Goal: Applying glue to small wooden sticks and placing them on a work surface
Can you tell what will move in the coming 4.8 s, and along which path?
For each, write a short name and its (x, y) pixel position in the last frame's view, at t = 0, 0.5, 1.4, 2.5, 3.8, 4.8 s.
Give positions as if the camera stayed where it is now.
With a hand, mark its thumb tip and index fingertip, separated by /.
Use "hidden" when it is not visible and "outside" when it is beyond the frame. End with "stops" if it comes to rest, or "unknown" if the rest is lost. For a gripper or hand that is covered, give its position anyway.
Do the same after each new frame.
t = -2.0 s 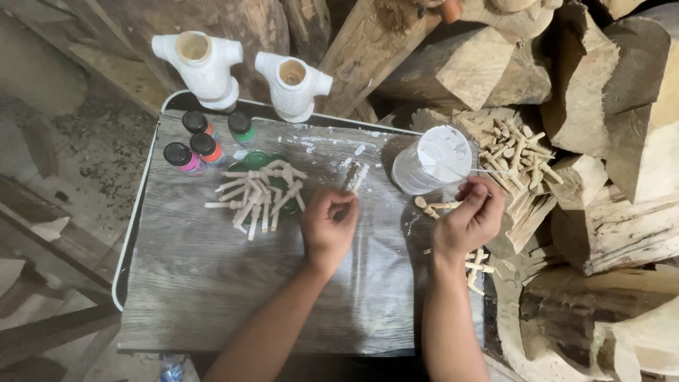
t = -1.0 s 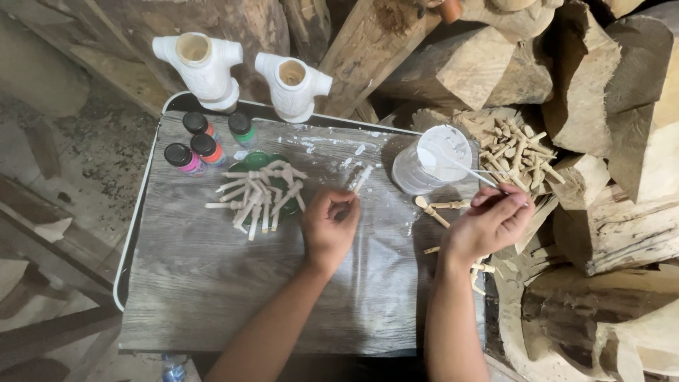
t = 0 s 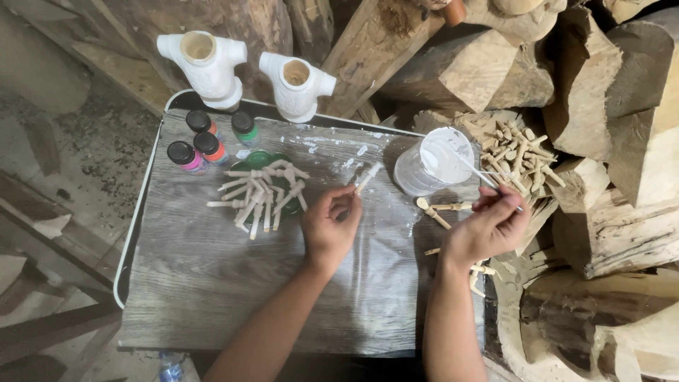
thin white glue brush: (477, 173) (453, 188) (400, 198) (404, 194) (411, 194) (416, 196)
right hand: (520, 195)/(502, 187) (517, 219)/(496, 207) (446, 213)/(424, 210) (451, 214)/(430, 208) (464, 203)/(447, 202) (468, 208)/(452, 207)

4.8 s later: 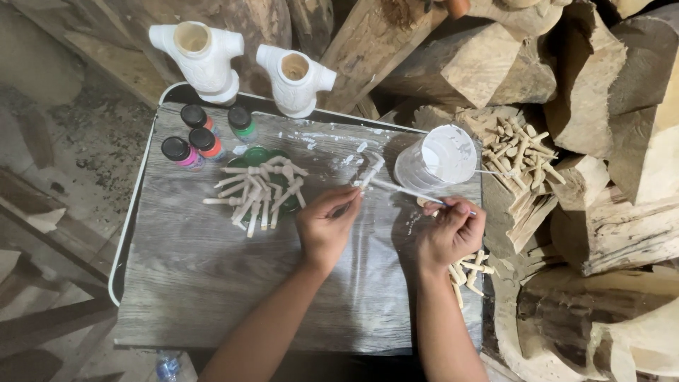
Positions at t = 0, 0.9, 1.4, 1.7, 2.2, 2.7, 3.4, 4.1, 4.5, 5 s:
right hand: (470, 208)/(453, 206) (456, 208)/(440, 209) (470, 207)/(452, 205) (467, 204)/(450, 202) (467, 208)/(450, 207) (464, 204)/(449, 203) (470, 206)/(452, 204) (453, 219)/(436, 216) (459, 218)/(439, 216) (462, 206)/(447, 205)

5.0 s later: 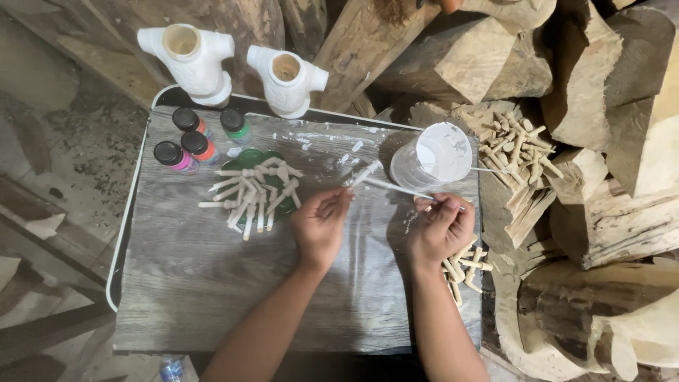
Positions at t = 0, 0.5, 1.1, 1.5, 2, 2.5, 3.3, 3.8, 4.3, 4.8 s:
thin white glue brush: (410, 192) (403, 203) (412, 195) (406, 198) (400, 204) (410, 193) (406, 195) (397, 205) (404, 196) (399, 205)
right hand: (460, 204)/(444, 202) (460, 216)/(441, 215) (462, 215)/(444, 211) (450, 222)/(433, 218) (446, 217)/(427, 215) (459, 212)/(441, 207) (447, 218)/(431, 212) (441, 227)/(426, 223) (449, 213)/(431, 210) (446, 221)/(428, 219)

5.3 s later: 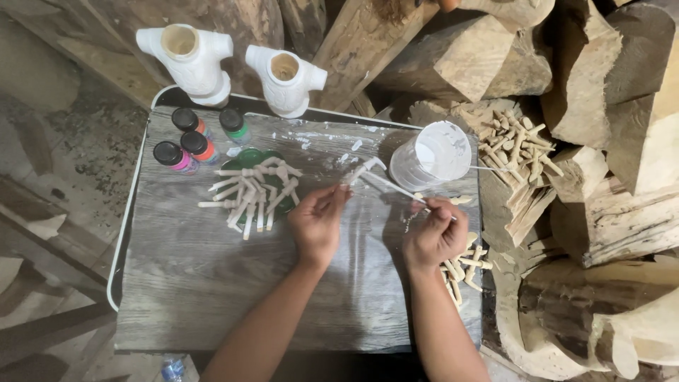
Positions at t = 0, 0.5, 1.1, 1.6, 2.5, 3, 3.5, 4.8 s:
thin white glue brush: (405, 193) (395, 204) (401, 200) (406, 190) (405, 192) (407, 191) (411, 198) (407, 200)
right hand: (449, 213)/(432, 209) (437, 218)/(419, 216) (450, 219)/(433, 216) (449, 210)/(434, 206) (451, 207)/(432, 202) (453, 204)/(435, 202) (464, 209)/(445, 208) (451, 209)/(434, 209)

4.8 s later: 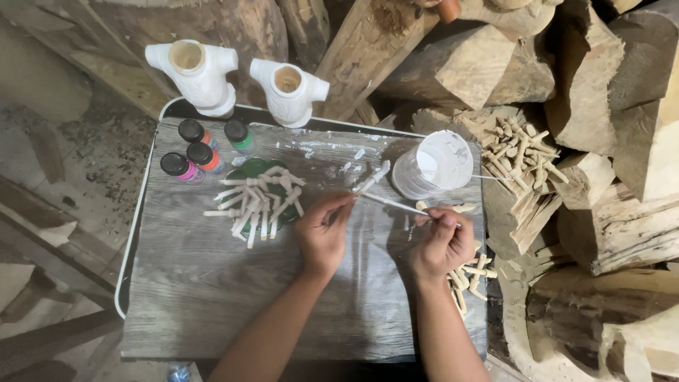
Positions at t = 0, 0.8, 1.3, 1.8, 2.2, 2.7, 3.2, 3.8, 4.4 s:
thin white glue brush: (408, 208) (412, 206) (414, 202) (409, 208) (405, 212) (410, 209) (410, 208) (466, 207) (461, 174)
right hand: (453, 217)/(436, 217) (465, 217)/(445, 218) (459, 211)/(440, 210) (454, 218)/(437, 218) (449, 226)/(432, 225) (453, 223)/(436, 221) (452, 224)/(435, 223) (529, 248)/(509, 237) (490, 191)/(479, 185)

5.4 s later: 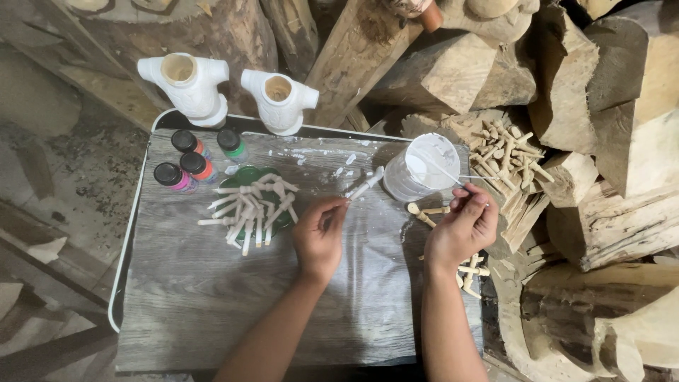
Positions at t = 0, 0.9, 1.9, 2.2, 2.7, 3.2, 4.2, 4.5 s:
thin white glue brush: (448, 175) (429, 201) (401, 206) (401, 204) (401, 212) stops
right hand: (488, 196)/(470, 188) (489, 231)/(467, 225) (443, 224)/(423, 221) (442, 222)/(423, 220) (445, 227)/(424, 224) (450, 215)/(432, 215) stops

